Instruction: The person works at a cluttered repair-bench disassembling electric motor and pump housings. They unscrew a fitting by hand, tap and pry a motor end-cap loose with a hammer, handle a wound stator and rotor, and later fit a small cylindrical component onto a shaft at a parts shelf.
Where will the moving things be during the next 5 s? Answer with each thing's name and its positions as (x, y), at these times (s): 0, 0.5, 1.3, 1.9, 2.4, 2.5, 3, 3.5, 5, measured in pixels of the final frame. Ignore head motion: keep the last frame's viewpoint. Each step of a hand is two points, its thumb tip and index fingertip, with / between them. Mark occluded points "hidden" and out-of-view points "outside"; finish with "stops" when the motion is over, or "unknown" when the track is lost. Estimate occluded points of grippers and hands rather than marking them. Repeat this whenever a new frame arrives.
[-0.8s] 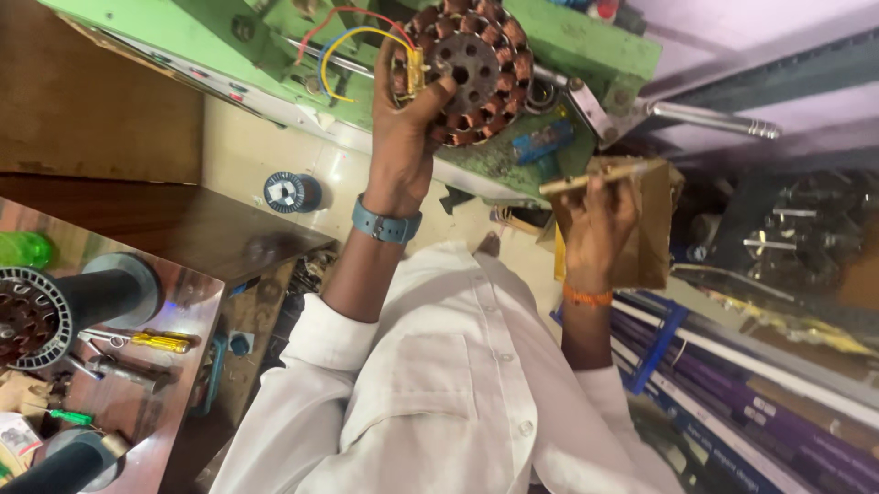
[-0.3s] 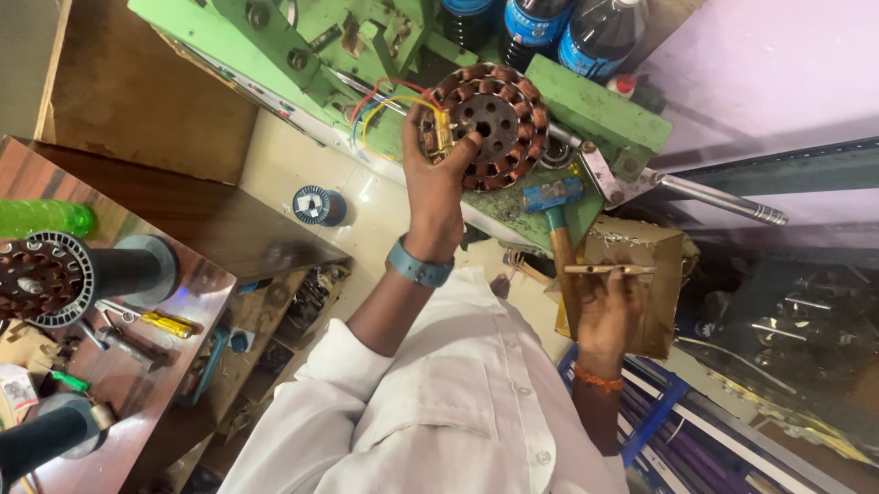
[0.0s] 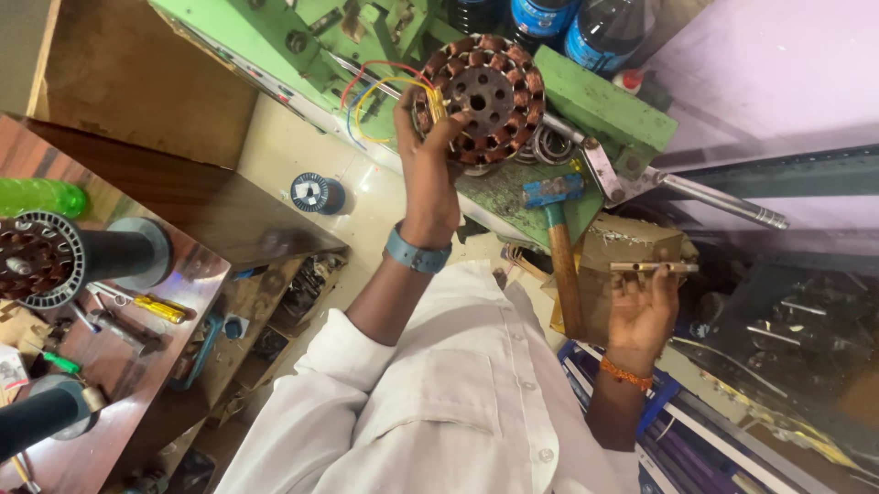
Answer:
copper-wound motor stator with wires: (478, 100) (500, 82) hidden hidden hidden hidden hidden hidden hidden
yellowish metal shaft: (652, 266) (565, 265) outside outside outside outside outside outside outside
left hand: (457, 121)/(416, 83) (441, 192)/(420, 153) outside outside outside outside outside outside outside
right hand: (664, 271)/(665, 251) (563, 269)/(553, 237) outside outside outside outside outside outside outside

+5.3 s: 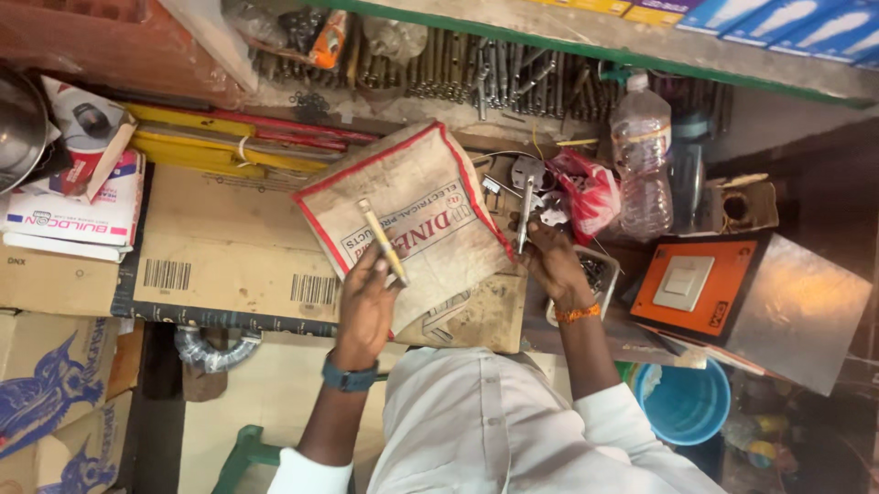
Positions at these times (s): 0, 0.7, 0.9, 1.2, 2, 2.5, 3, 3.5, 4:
yellowish metal shaft: (383, 242) (497, 250) (508, 257) (509, 254) (508, 246) (512, 249) (508, 253) (504, 252) (499, 256)
silver metal shaft: (525, 214) (523, 251) (520, 251) (522, 244) (526, 242) (531, 242) (525, 246) (522, 246) (514, 250)
left hand: (384, 262)/(389, 237) (497, 276)/(496, 243) (506, 280)/(499, 243) (508, 279)/(498, 238) (506, 271)/(500, 230) (508, 273)/(502, 234) (505, 276)/(501, 236) (501, 276)/(496, 236) (497, 278)/(491, 238)
right hand: (529, 214)/(511, 214) (528, 282)/(522, 249) (532, 273)/(524, 252) (541, 268)/(526, 249) (541, 268)/(529, 245) (547, 268)/(534, 247) (542, 270)/(529, 248) (535, 272)/(527, 249) (525, 278)/(518, 252)

